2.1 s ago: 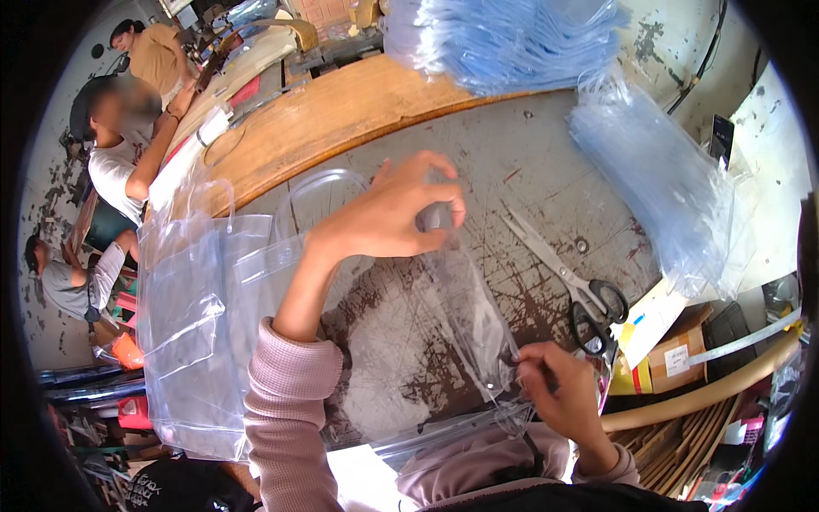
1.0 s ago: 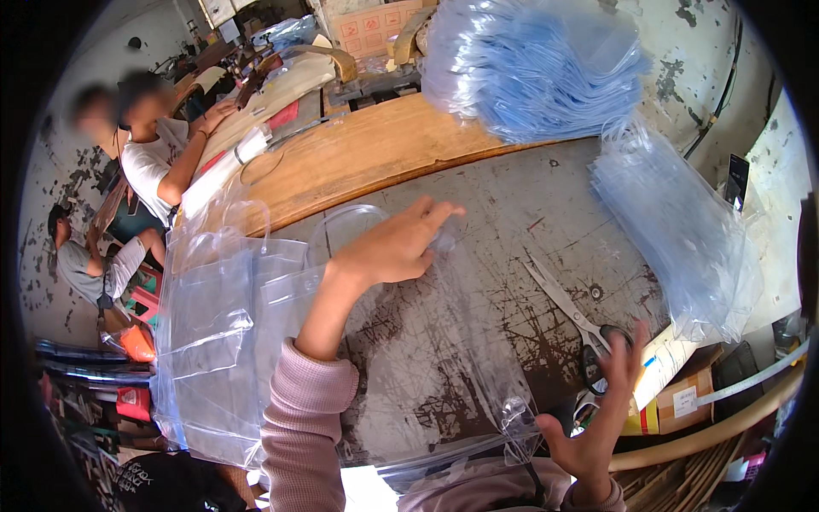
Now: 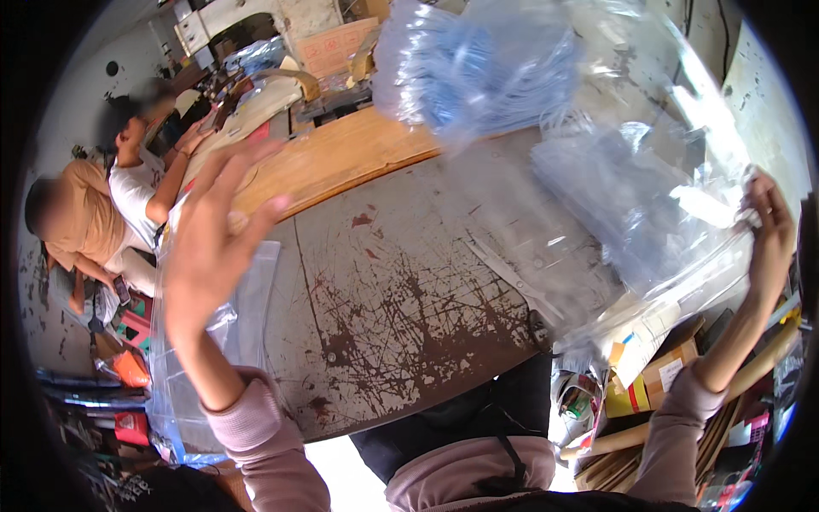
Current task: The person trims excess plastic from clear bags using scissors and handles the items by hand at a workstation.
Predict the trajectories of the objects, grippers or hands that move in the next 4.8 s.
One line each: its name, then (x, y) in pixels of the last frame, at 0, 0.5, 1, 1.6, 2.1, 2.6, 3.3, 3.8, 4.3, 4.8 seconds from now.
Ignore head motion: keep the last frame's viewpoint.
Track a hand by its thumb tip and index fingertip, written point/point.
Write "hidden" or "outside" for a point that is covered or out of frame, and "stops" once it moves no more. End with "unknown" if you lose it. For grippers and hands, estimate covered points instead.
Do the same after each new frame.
clear plastic bag with handles: (601, 205) (623, 204) hidden hidden hidden hidden hidden hidden hidden hidden
clear plastic bag with handles: (237, 326) (237, 326) (216, 349) (407, 296) (394, 282) (433, 279) (434, 274) (439, 268) (409, 280) (386, 319)
left hand: (278, 199)/(270, 140) (261, 367)/(226, 344) (272, 350)/(251, 334) (428, 401)/(390, 369) (363, 394)/(341, 370) (411, 412)/(413, 389) (410, 413)/(407, 386) (414, 410)/(400, 386) (335, 405)/(316, 377) (313, 435)/(304, 421)
right hand: (753, 187)/(747, 175) (725, 279)/(728, 258) (576, 336)/(573, 330) (536, 334)/(532, 311) (423, 392)/(415, 345) (429, 392)/(423, 352) (426, 390)/(419, 344) (421, 388)/(416, 341) (445, 380)/(435, 344) (537, 371)/(543, 351)

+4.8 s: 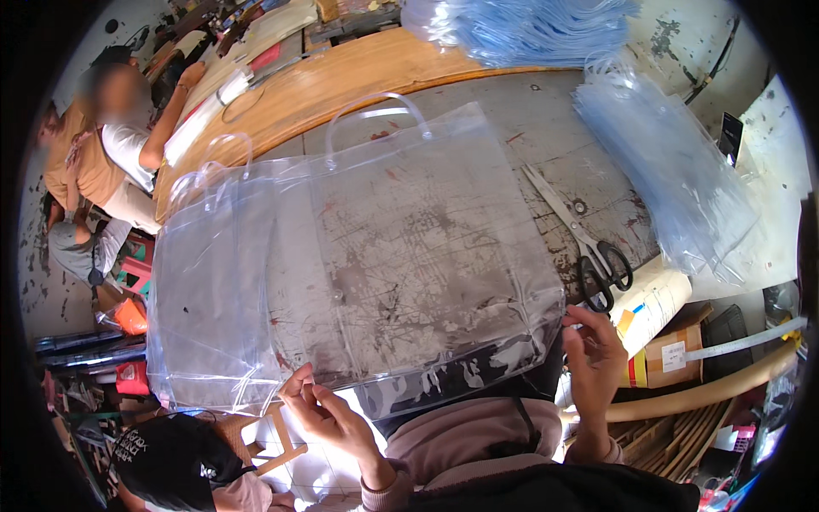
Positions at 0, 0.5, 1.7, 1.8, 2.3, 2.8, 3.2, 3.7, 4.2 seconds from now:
clear plastic bag with handles: (409, 256) (405, 246) (383, 249) (380, 251) (382, 257) (382, 256) (384, 255) (379, 259) (372, 259)
left hand: (313, 388)/(304, 372) (332, 383)/(317, 355) (534, 370)/(521, 304) (533, 372)/(524, 303) (500, 385)/(513, 314) (509, 379)/(510, 301) (507, 359)/(512, 281) (516, 360)/(509, 276) (499, 380)/(498, 311)
right hand: (563, 331)/(571, 309) (518, 357)/(498, 315) (504, 399)/(496, 371) (534, 373)/(531, 345) (532, 326)/(533, 311) (516, 350)/(521, 361) (511, 353)/(524, 358) (531, 347)/(523, 355) (590, 321)/(599, 306)

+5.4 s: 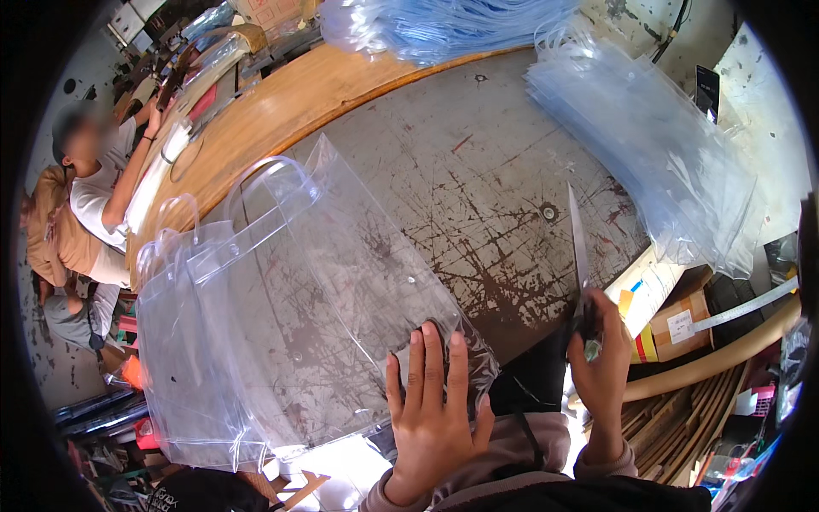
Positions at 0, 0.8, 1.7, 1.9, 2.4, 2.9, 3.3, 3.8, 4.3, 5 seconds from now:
clear plastic bag with handles: (320, 320) (325, 314) (336, 308) stops
black-handled scissors: (582, 284) (510, 380) (525, 374) stops
right hand: (576, 337)/(592, 295) (489, 454)/(509, 394) (525, 442)/(508, 401) (531, 444)/(509, 402) (530, 450)/(522, 406) (524, 446)/(524, 402) (527, 446)/(529, 403) (527, 449)/(531, 398) (522, 451)/(528, 398) (524, 443)/(527, 397)

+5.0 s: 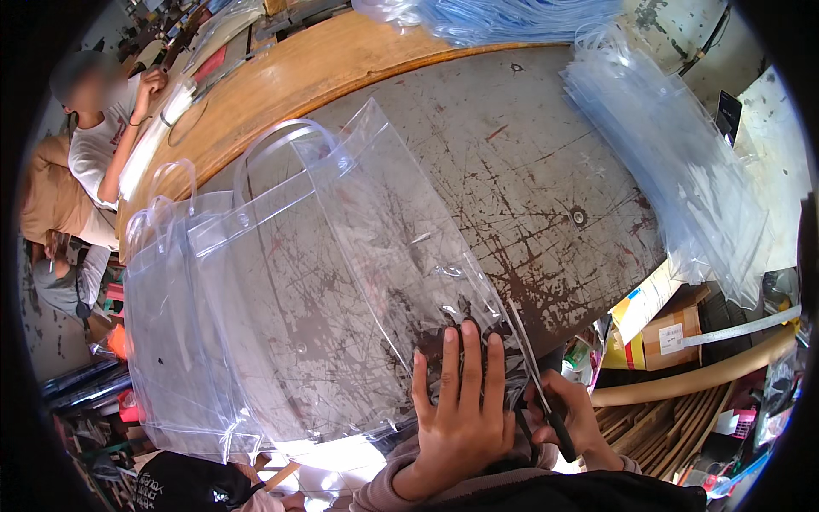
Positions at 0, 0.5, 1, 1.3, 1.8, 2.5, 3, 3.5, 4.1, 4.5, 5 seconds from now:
black-handled scissors: (537, 381) (537, 376) (538, 376) (541, 374) (540, 374) (541, 375) (539, 372) (545, 374) (585, 346) (582, 254) (579, 255)
left hand: (501, 406)/(487, 341) (501, 406)/(499, 340) (499, 407)/(500, 343) (500, 406)/(500, 341) (501, 405)/(504, 338) (507, 402)/(506, 340) (508, 408)/(505, 340) (518, 409)/(516, 346) (501, 425)/(506, 357) (486, 422)/(490, 362) (487, 414)/(492, 361)
right hand: (530, 445)/(530, 397) (528, 443)/(530, 396) (528, 434)/(533, 385) (528, 436)/(535, 388) (526, 431)/(532, 383) (529, 433)/(535, 385) (524, 429)/(537, 388) (531, 427)/(539, 379) (555, 387)/(579, 338) (588, 305)/(613, 260) (527, 361)/(529, 340)

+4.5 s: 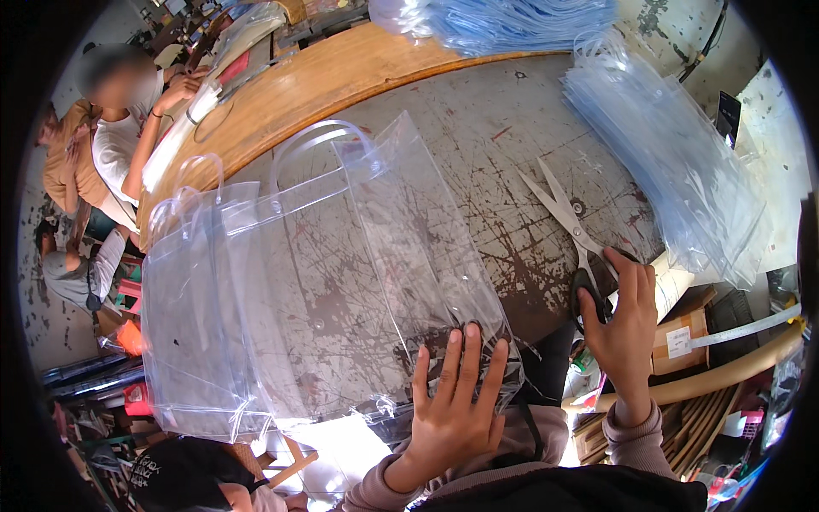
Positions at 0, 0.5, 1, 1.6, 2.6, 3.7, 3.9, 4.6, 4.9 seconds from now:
clear plastic bag with handles: (365, 284) (366, 283) (367, 282) (369, 294) (374, 290) (374, 290) (377, 291) (382, 287) (242, 103)
left hand: (493, 409)/(497, 348) (494, 401)/(499, 347) (490, 402)/(504, 349) (506, 408)/(516, 359) (518, 409)/(526, 359) (518, 402)/(525, 356) (520, 402)/(526, 357) (449, 448)/(436, 404) (281, 475)/(230, 432)
right hand: (590, 295)/(612, 250) (532, 345)/(534, 324) (563, 214)/(567, 198) (518, 316)/(527, 278) (522, 308)/(515, 288) (516, 304)/(512, 286) (516, 303)/(513, 286) (520, 264)/(508, 236) (436, 97)/(455, 89)

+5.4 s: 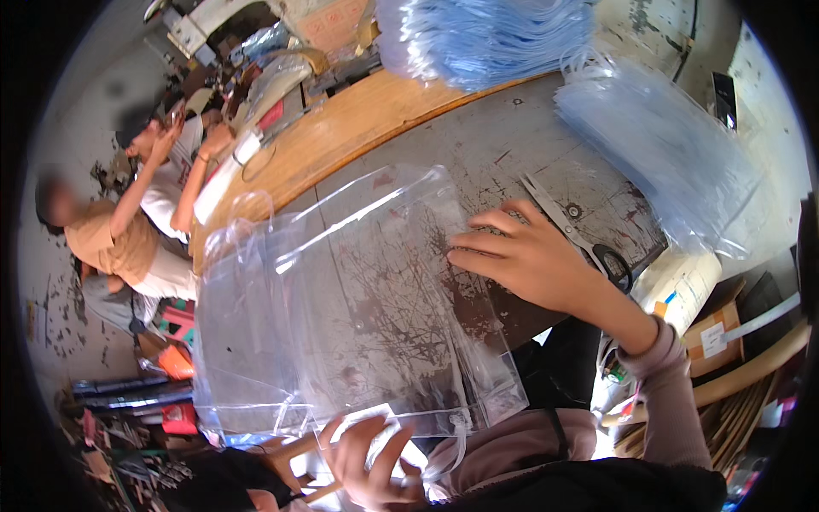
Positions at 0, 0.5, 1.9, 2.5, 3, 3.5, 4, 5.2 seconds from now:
clear plastic bag with handles: (390, 314) (405, 296) (407, 301) (399, 304) (400, 304) (400, 306) (401, 306) hidden
black-handled scissors: (578, 239) (580, 245) (597, 272) (565, 370) (549, 381) (546, 371) (546, 367) (545, 360)
left hand: (416, 463)/(395, 419) (458, 476)/(488, 395) (538, 392)/(509, 324) (522, 386)/(498, 328) (522, 391)/(519, 357) (529, 391)/(533, 354) (532, 391)/(534, 352) unknown
right hand: (489, 267)/(465, 259) (598, 293)/(601, 254) (610, 327)/(617, 275) (565, 439)/(556, 403) (540, 446)/(539, 398) (537, 438)/(538, 390) (541, 433)/(541, 389) (543, 420)/(540, 386)

